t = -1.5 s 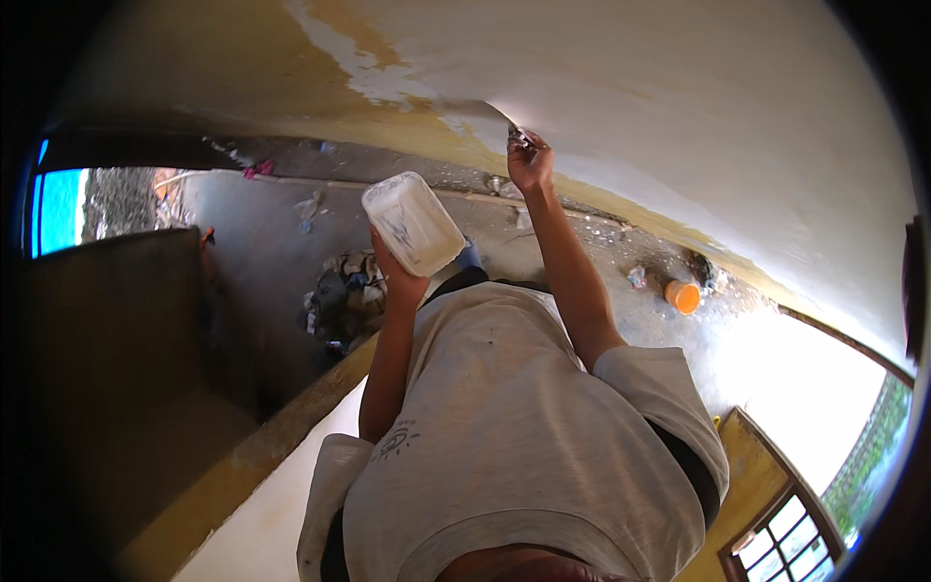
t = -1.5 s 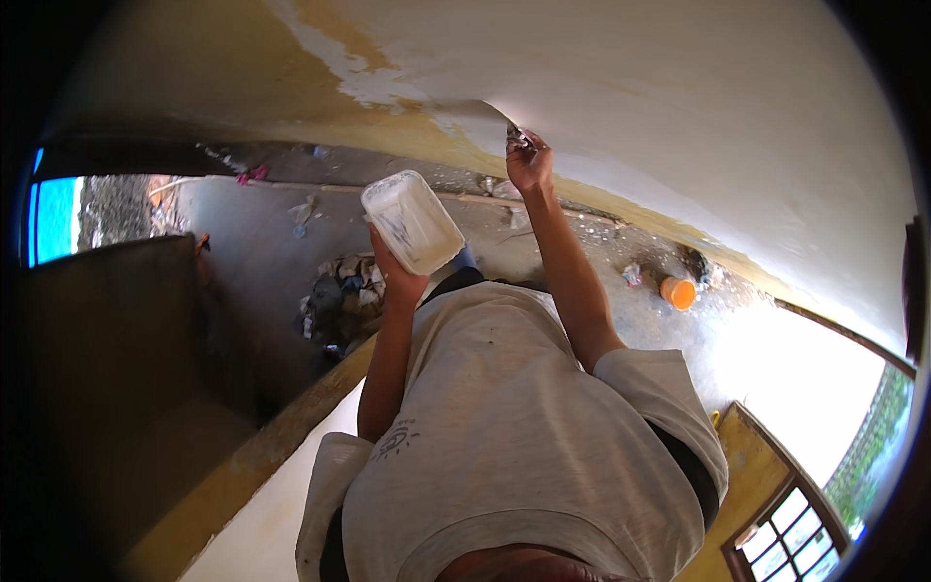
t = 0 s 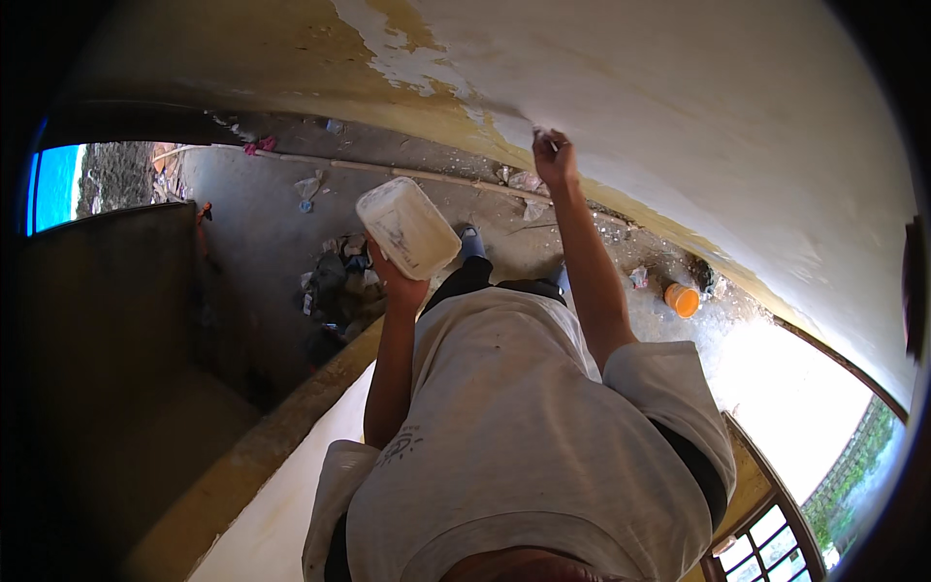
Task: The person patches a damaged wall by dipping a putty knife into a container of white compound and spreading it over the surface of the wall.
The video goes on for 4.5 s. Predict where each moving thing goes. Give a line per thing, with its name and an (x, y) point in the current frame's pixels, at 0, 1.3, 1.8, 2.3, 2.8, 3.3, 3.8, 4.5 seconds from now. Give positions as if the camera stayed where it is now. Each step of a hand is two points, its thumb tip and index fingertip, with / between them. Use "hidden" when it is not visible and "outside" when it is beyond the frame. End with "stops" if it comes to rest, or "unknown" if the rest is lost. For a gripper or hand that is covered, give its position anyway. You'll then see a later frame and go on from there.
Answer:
white rectangular plastic container: (407, 228) (489, 199) (462, 210) (449, 210) (489, 206) (451, 210) (477, 197) (509, 200)
wide putty knife: (537, 128) (680, 163) (556, 176) (593, 143) (698, 198) (527, 152) (598, 134) (611, 183)
left hand: (379, 253)/(386, 216) (453, 190)/(484, 176) (422, 210)/(450, 188) (413, 209)/(436, 187) (458, 194)/(487, 182) (417, 209)/(438, 189) (440, 187)/(468, 171) (478, 189)/(505, 178)
right hand: (551, 131)/(547, 127) (692, 185)/(684, 169) (573, 177)/(565, 175) (612, 152)/(603, 147) (705, 219)/(702, 206) (538, 156)/(534, 153) (616, 146)/(608, 142) (627, 187)/(618, 184)

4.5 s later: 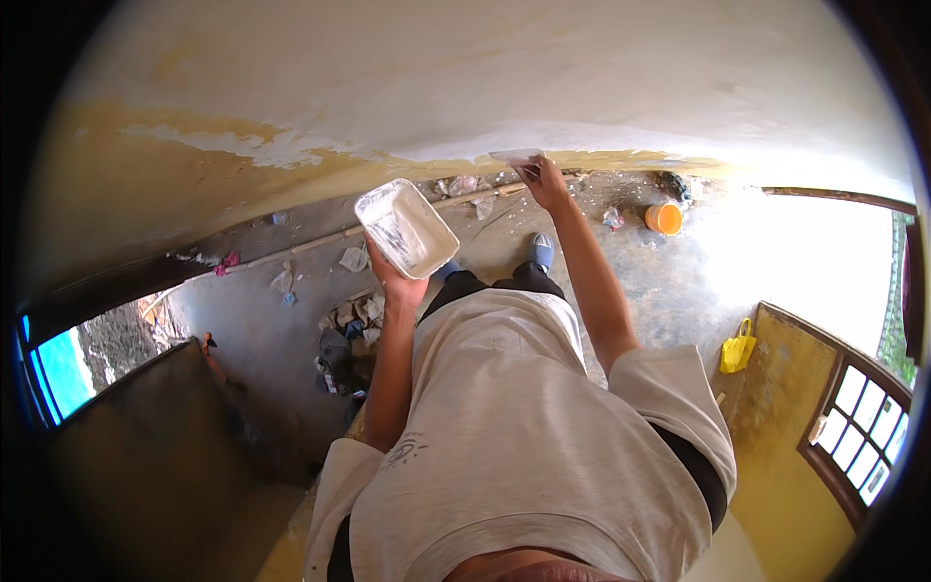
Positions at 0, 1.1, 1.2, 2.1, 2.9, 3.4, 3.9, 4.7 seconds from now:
white rectangular plastic container: (406, 228) (381, 241) (388, 237) (333, 284) (410, 216) (371, 248) (327, 289) (442, 212)
wide putty knife: (518, 159) (500, 128) (523, 117) (391, 176) (632, 78) (443, 172) (394, 157) (588, 89)
left hand: (371, 233)/(395, 209) (345, 249)/(368, 222) (352, 243)/(375, 216) (301, 304)/(316, 274) (369, 223)/(395, 194) (334, 265)/(354, 232) (301, 313)/(309, 282) (397, 215)/(430, 188)
right hand: (535, 155)/(526, 156) (525, 133)/(518, 130) (554, 121)/(544, 119) (402, 172)/(399, 175) (660, 110)/(653, 100) (460, 173)/(454, 172) (413, 157)/(409, 158) (615, 101)/(608, 94)

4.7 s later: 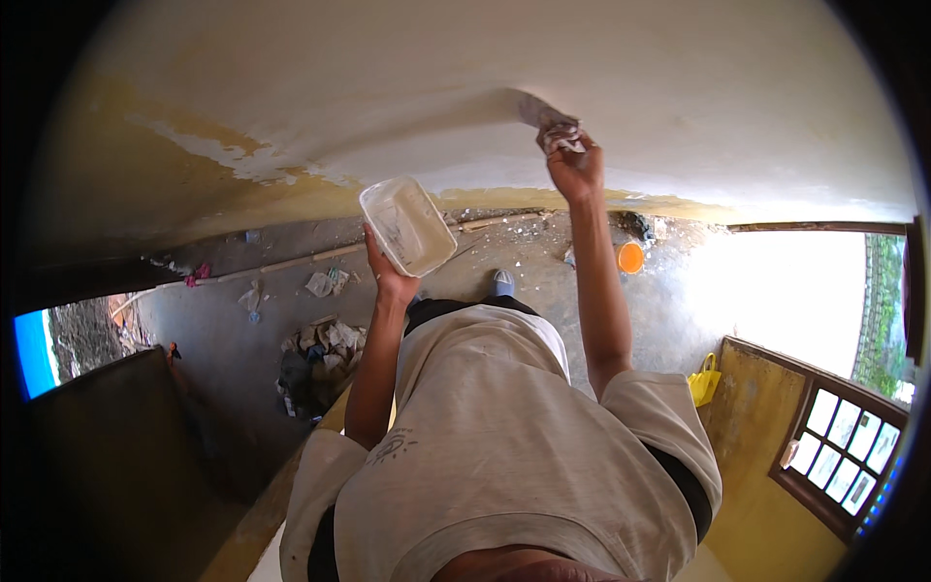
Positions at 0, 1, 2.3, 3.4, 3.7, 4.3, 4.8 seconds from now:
white rectangular plastic container: (407, 227) (417, 269) (444, 252) (466, 237) (490, 216) (469, 236) (451, 241)
wide putty knife: (547, 119) (510, 147) (544, 121) (626, 113) (713, 176) (513, 233) (491, 234)
left hand: (366, 225)/(398, 204) (380, 280)/(397, 252) (405, 259)/(425, 232) (429, 239)/(455, 215) (458, 219)/(483, 199) (423, 222)/(473, 205) (401, 227)/(457, 213)
right hand: (571, 130)/(565, 124) (531, 151)/(521, 150) (575, 129)/(561, 122) (653, 126)/(639, 119) (733, 210)/(724, 204) (530, 229)/(531, 216) (509, 234)/(510, 215)

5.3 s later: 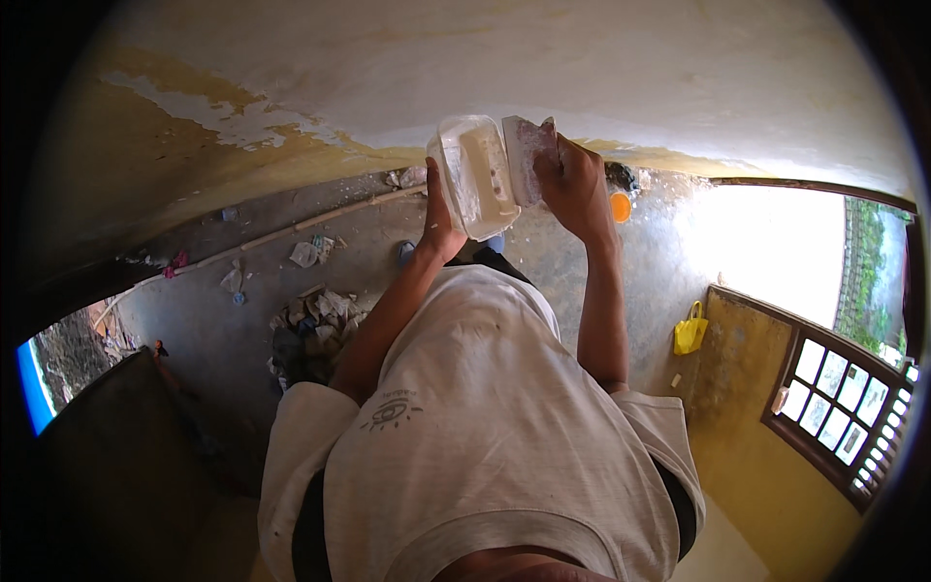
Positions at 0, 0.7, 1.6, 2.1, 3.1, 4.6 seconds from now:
white rectangular plastic container: (474, 178) (476, 170) (470, 144) (500, 140) (482, 151) (482, 157)
wide putty knife: (529, 159) (516, 154) (536, 157) (619, 110) (698, 98) (678, 71)
left hand: (426, 161)/(479, 151) (429, 150)/(485, 144) (438, 137)/(483, 124) (462, 124)/(502, 117) (445, 139)/(483, 130) (448, 143)/(486, 137)
right hand: (545, 163)/(546, 146) (527, 152)/(528, 150) (559, 171)/(552, 160) (648, 137)/(636, 124) (713, 115)/(705, 108) (670, 83)/(682, 70)

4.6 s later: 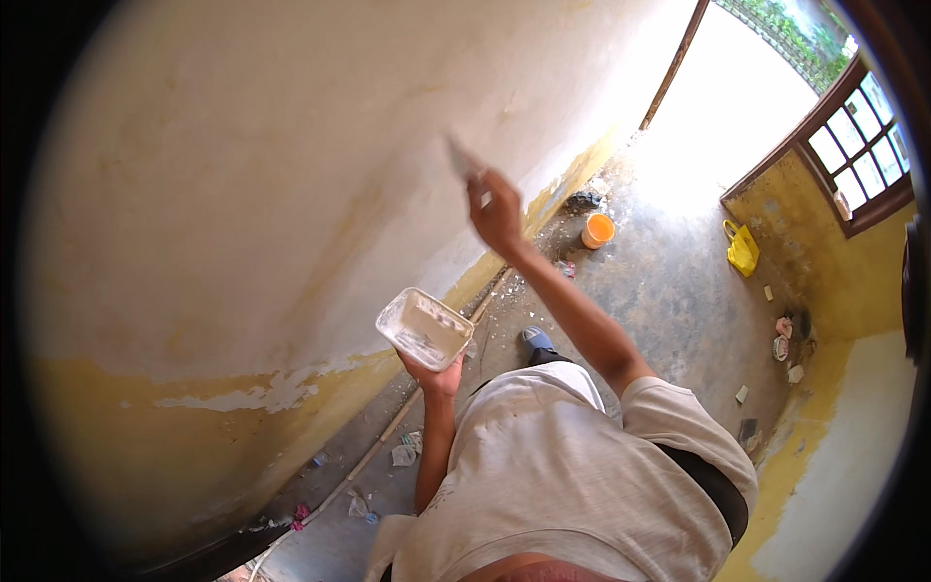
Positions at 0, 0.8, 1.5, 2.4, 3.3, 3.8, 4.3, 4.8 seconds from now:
white rectangular plastic container: (425, 329) (424, 331) (431, 324) (454, 320) (451, 346) (401, 445) (359, 458) (354, 439)
wide putty knife: (465, 160) (529, 97) (463, 249) (472, 288) (479, 299) (374, 378) (299, 344) (337, 364)
left hand: (396, 339)/(417, 313) (396, 342)/(417, 314) (398, 338)/(412, 307) (412, 333)/(443, 299) (435, 367)/(437, 331) (399, 476)/(386, 449) (354, 486)/(346, 460) (342, 467)/(340, 438)
right hand: (470, 174)/(467, 156) (528, 113)/(530, 91) (479, 250)/(474, 246) (483, 278)/(491, 276) (502, 279)/(483, 281) (370, 358)/(365, 371) (321, 327)/(310, 327) (356, 354)/(344, 358)

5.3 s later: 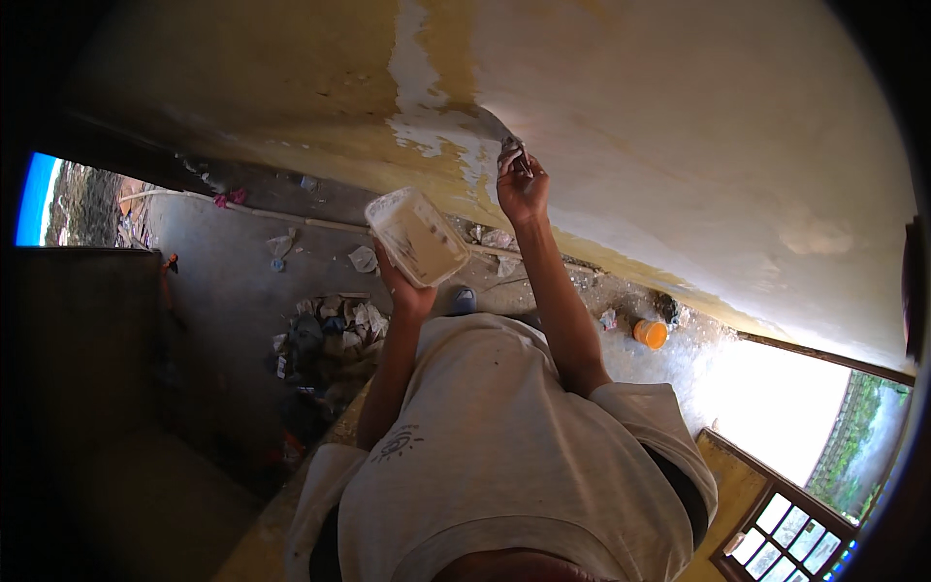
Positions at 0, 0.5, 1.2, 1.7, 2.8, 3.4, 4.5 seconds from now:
white rectangular plastic container: (417, 237) (452, 233) (422, 253) (426, 251) (422, 253) (430, 256) (536, 262)
wide putty knife: (503, 137) (620, 168) (492, 102) (543, 140) (568, 121) (501, 172) (661, 250)
left hand: (379, 243)/(401, 219) (409, 232)/(440, 213) (381, 258)/(406, 233) (386, 256)/(411, 232) (382, 255)/(407, 232) (389, 257)/(415, 233) (503, 254)/(527, 239)
right hand: (527, 155)/(519, 144) (627, 202)/(627, 189) (513, 124)/(506, 115) (564, 169)/(549, 147) (591, 152)/(596, 140) (524, 185)/(515, 179) (674, 253)/(666, 238)

